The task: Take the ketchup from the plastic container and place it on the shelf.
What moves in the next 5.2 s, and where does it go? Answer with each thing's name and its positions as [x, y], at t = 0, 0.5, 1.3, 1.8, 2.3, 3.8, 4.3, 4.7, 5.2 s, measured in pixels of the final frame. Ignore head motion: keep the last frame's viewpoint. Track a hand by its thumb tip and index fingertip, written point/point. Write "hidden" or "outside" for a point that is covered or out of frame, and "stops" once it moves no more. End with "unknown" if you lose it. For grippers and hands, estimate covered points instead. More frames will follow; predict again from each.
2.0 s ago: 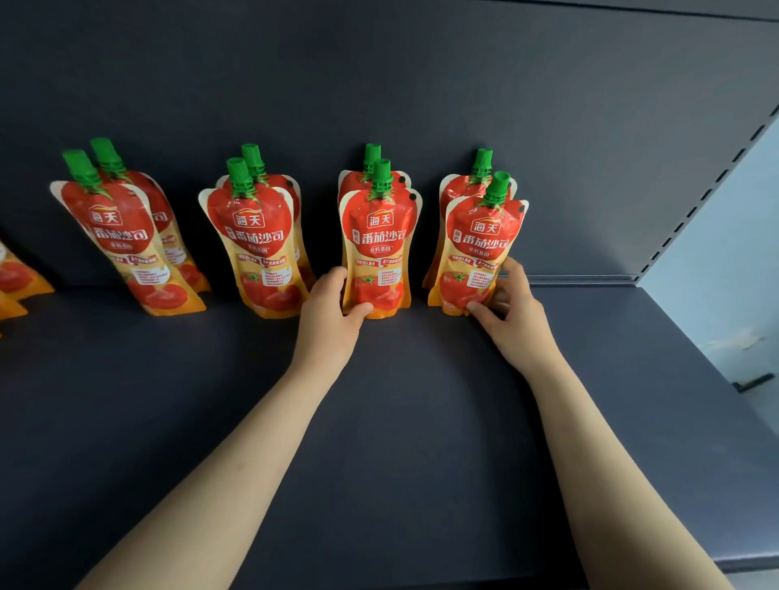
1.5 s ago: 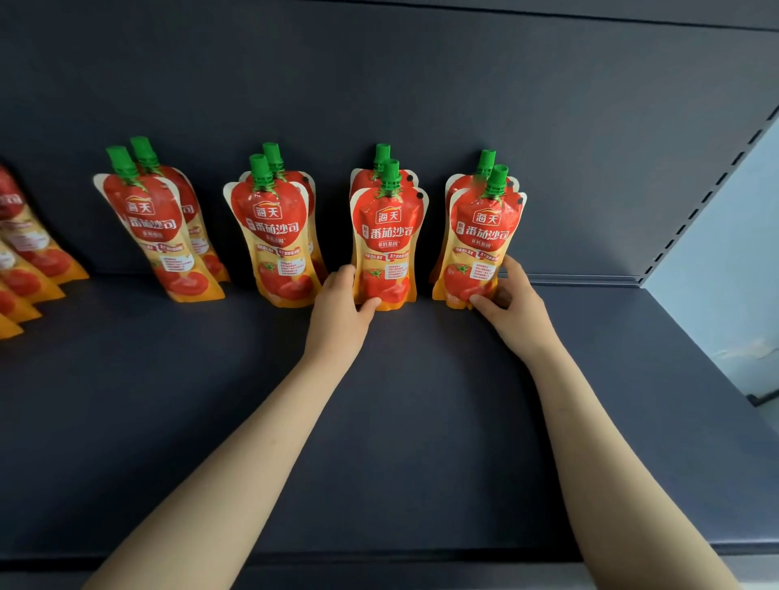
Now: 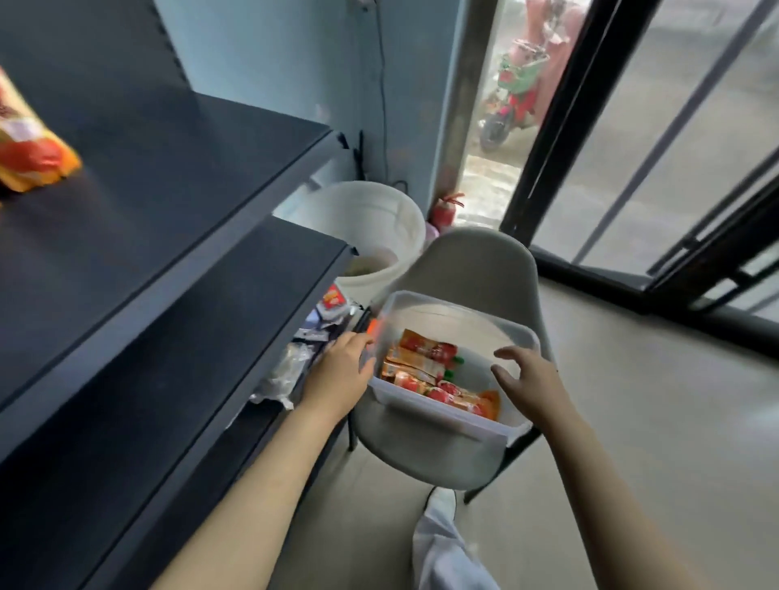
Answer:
red ketchup pouch with green cap: hidden [420, 371] [413, 385] [419, 372] [424, 370] outside outside outside outside
red ketchup pouch with green cap: hidden [461, 378] [456, 391] [464, 384] [473, 357] outside outside outside outside
left hand: [372, 357]/[372, 338] [421, 363]/[414, 351] [407, 376]/[404, 369] [415, 351]/[412, 358] [425, 360]/[419, 365] outside outside outside outside
right hand: [495, 366]/[494, 354] [483, 382]/[486, 381] [463, 388]/[468, 391] [470, 383]/[472, 385] [481, 358]/[479, 355] outside outside outside outside

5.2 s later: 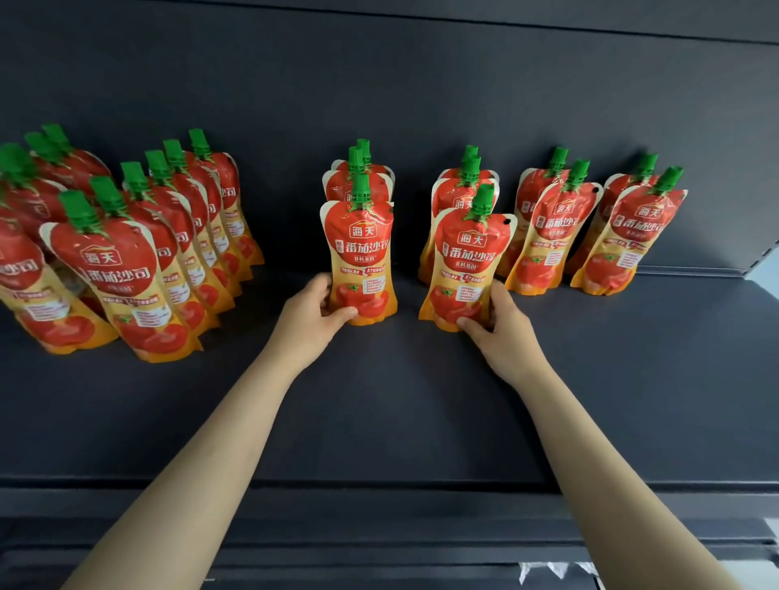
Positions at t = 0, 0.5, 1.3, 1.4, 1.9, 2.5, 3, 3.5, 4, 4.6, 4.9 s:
red ketchup pouch with green cap: [360, 259] [356, 243] stops
red ketchup pouch with green cap: [465, 268] [459, 248] stops
red ketchup pouch with green cap: outside outside outside outside outside outside outside outside outside outside [683, 394]
left hand: [359, 306]/[348, 279] [355, 287]/[340, 265] [337, 299]/[321, 267] [345, 311]/[336, 279] outside outside outside outside outside outside [688, 402]/[676, 362]
right hand: [460, 317]/[472, 280] [456, 296]/[476, 257] [478, 309]/[503, 274] [514, 328]/[531, 294] outside outside outside outside outside outside outside

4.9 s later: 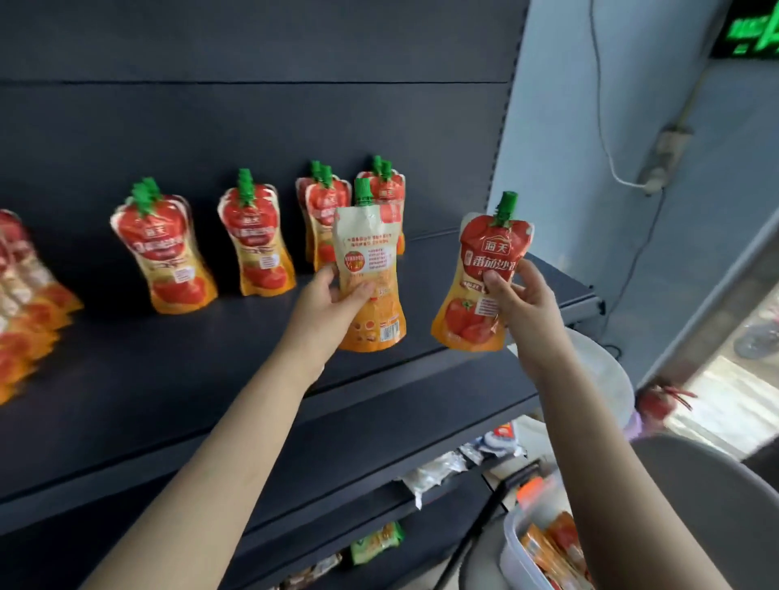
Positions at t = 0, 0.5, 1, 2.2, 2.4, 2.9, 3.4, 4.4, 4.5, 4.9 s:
red ketchup pouch with green cap: [369, 276] [341, 258] [340, 257] [338, 232] [339, 231] [340, 229] [338, 230] [340, 242] stops
red ketchup pouch with green cap: [482, 282] [409, 252] [403, 248] [391, 224] stops
left hand: [374, 280]/[366, 262] [345, 265]/[335, 249] [346, 288]/[328, 259] [342, 261]/[325, 245] [342, 260]/[325, 246] [339, 265]/[319, 250] [334, 268]/[322, 253] [330, 246]/[319, 235] [328, 250]/[323, 243] [330, 250]/[323, 248]
right hand: [487, 274]/[485, 261] [411, 248]/[405, 236] [407, 277]/[401, 256] [399, 252]/[401, 217] [398, 251]/[402, 216] [406, 250]/[415, 223] [396, 267]/[396, 252] [357, 277]/[350, 265] [361, 274]/[354, 266] [358, 273]/[359, 269]

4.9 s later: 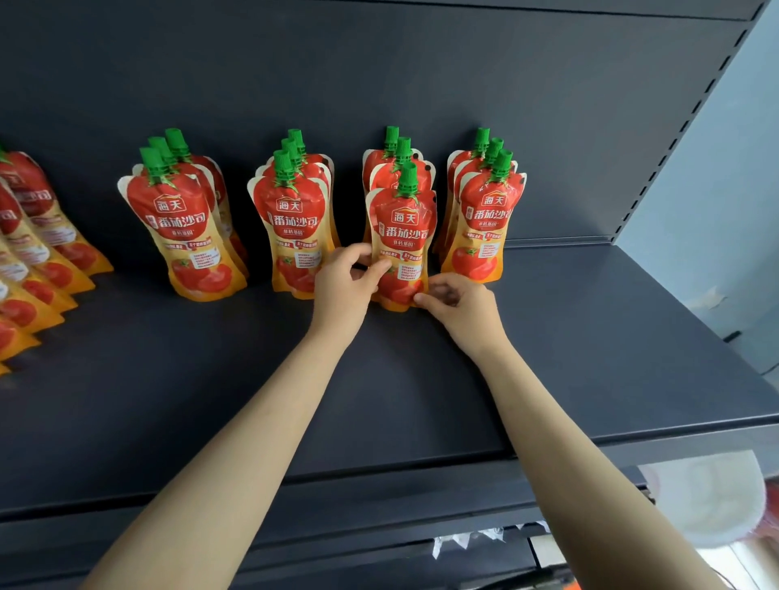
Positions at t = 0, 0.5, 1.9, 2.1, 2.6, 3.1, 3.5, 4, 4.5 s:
red ketchup pouch with green cap: hidden hidden outside outside outside outside outside outside [744, 574]
left hand: [386, 260]/[380, 253] [390, 247]/[378, 248] outside outside outside outside outside outside [738, 561]/[719, 527]
right hand: [419, 295]/[422, 289] [419, 277]/[426, 272] outside outside outside outside outside outside outside

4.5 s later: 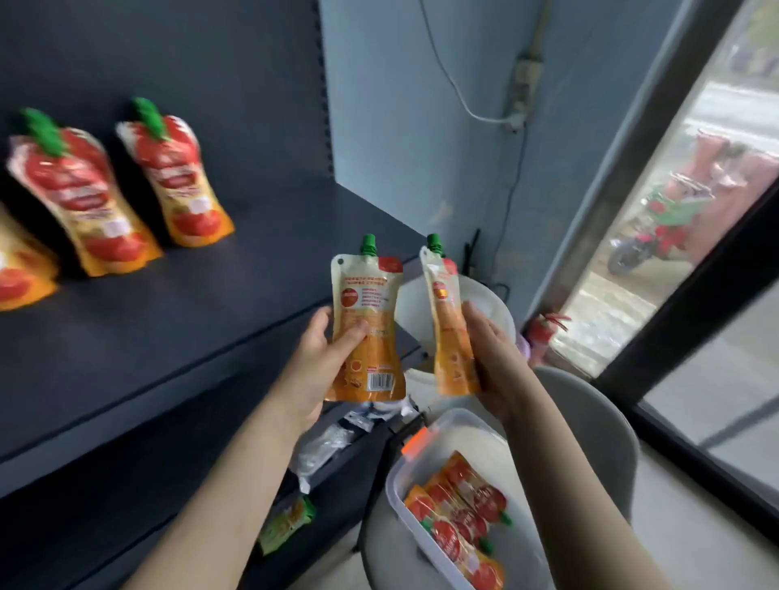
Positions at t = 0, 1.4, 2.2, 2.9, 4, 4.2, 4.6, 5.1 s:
red ketchup pouch with green cap: [365, 327] outside outside outside outside stops
red ketchup pouch with green cap: [449, 322] outside outside outside outside stops
left hand: [367, 324]/[363, 314] outside outside outside outside outside [418, 407]/[422, 376] [459, 472]/[462, 453]
right hand: [455, 308]/[439, 310] outside outside outside [60, 278]/[70, 242] [221, 277]/[227, 234] [550, 460]/[554, 427] [532, 544]/[542, 535]

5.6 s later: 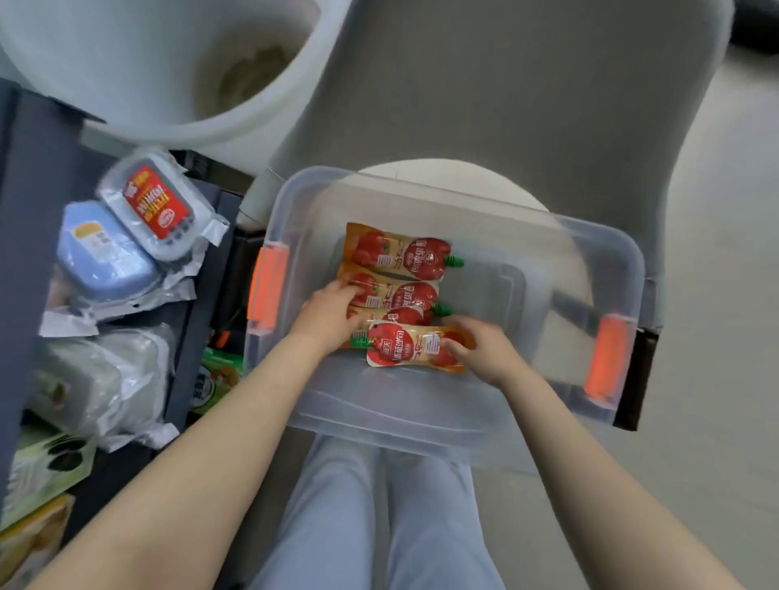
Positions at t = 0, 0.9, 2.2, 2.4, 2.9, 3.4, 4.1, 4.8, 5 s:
red ketchup pouch with green cap: [375, 319] [380, 336] hidden hidden hidden hidden hidden hidden hidden
red ketchup pouch with green cap: [416, 346] [445, 357] hidden hidden hidden hidden hidden hidden hidden
left hand: [365, 315]/[362, 288] [367, 326]/[364, 312] unknown
right hand: [438, 342]/[438, 325] [475, 355]/[469, 348] unknown

